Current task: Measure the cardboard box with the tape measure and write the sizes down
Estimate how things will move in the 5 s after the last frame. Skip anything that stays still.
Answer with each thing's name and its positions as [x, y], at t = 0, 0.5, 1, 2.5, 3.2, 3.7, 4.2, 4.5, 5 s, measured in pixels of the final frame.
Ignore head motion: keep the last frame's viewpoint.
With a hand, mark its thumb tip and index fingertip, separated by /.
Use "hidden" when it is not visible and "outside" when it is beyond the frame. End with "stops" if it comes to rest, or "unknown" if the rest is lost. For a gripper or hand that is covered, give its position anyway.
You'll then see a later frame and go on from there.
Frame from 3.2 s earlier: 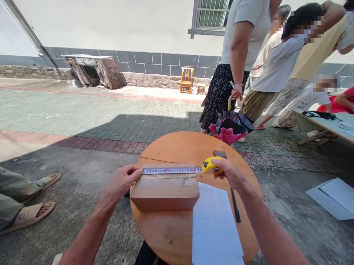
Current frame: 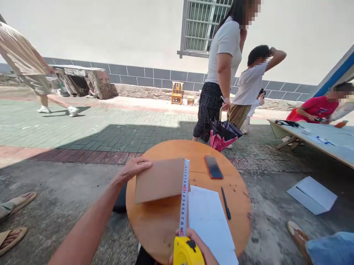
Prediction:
yellow tape measure: [188, 252] hidden hidden [172, 240] [349, 84] [280, 149] [211, 215] [209, 214] [190, 219]
brown cardboard box: [161, 180] [164, 192] [161, 188] stops
left hand: [152, 163]/[152, 164] [145, 189]/[143, 175] [143, 208]/[150, 192] [142, 207]/[151, 191] [143, 205]/[150, 191] [142, 205]/[150, 191] [143, 204]/[151, 190] [144, 204]/[150, 191] [140, 207]/[147, 190]

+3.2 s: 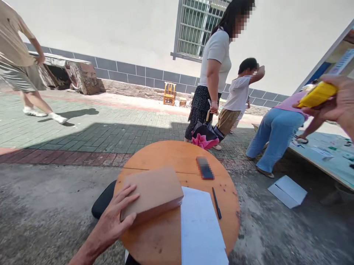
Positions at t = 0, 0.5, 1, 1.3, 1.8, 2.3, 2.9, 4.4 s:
yellow tape measure: [318, 96] [267, 152] [207, 218] [202, 219] [186, 224] [172, 229] [168, 242] [180, 250]
left hand: [132, 210]/[140, 195] [132, 211]/[141, 195] [132, 210]/[142, 193] [133, 209]/[140, 195] [129, 213]/[137, 194] [133, 210]/[136, 198] [133, 210]/[136, 198] [133, 201]/[136, 192]

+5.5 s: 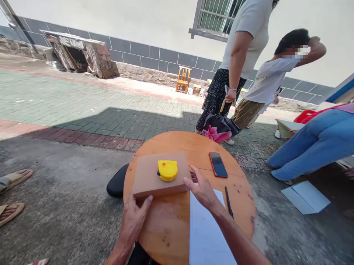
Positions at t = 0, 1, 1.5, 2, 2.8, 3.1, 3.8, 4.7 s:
brown cardboard box: [161, 176] [170, 155] stops
black pen: [228, 202] [335, 197] outside outside [224, 199] [218, 202] [226, 199] [219, 198]
left hand: [151, 194]/[143, 186] [198, 242]/[201, 228] [197, 243]/[202, 231] [199, 243]/[203, 230] [198, 215]/[202, 211] [197, 215]/[202, 208] [197, 217]/[201, 212] [197, 216]/[201, 208]
right hand: [185, 177]/[186, 167] [340, 191]/[322, 193] [337, 198]/[325, 191] outside/[332, 210] [216, 194]/[211, 194] [211, 195]/[206, 197] [216, 193]/[213, 196] [207, 193]/[204, 194]

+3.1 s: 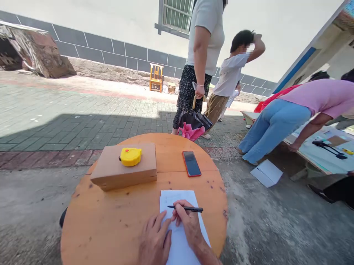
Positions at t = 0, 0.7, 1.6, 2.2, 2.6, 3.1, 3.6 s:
right hand: [178, 203]/[174, 205] [182, 199]/[181, 202] [174, 201]/[173, 203] stops

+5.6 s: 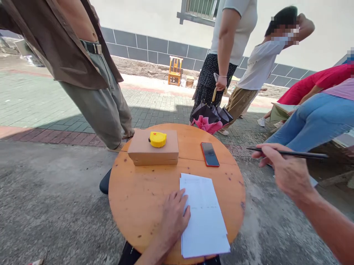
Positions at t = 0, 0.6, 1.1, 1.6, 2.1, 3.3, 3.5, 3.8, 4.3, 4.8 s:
black pen: [288, 153] [200, 186] [198, 186] [198, 187] [201, 187] [200, 186] [199, 186] [201, 185] stops
right hand: [243, 161]/[240, 162] [190, 182]/[189, 185] [188, 183]/[187, 185] [188, 183]/[186, 186] [190, 183]/[189, 185] stops

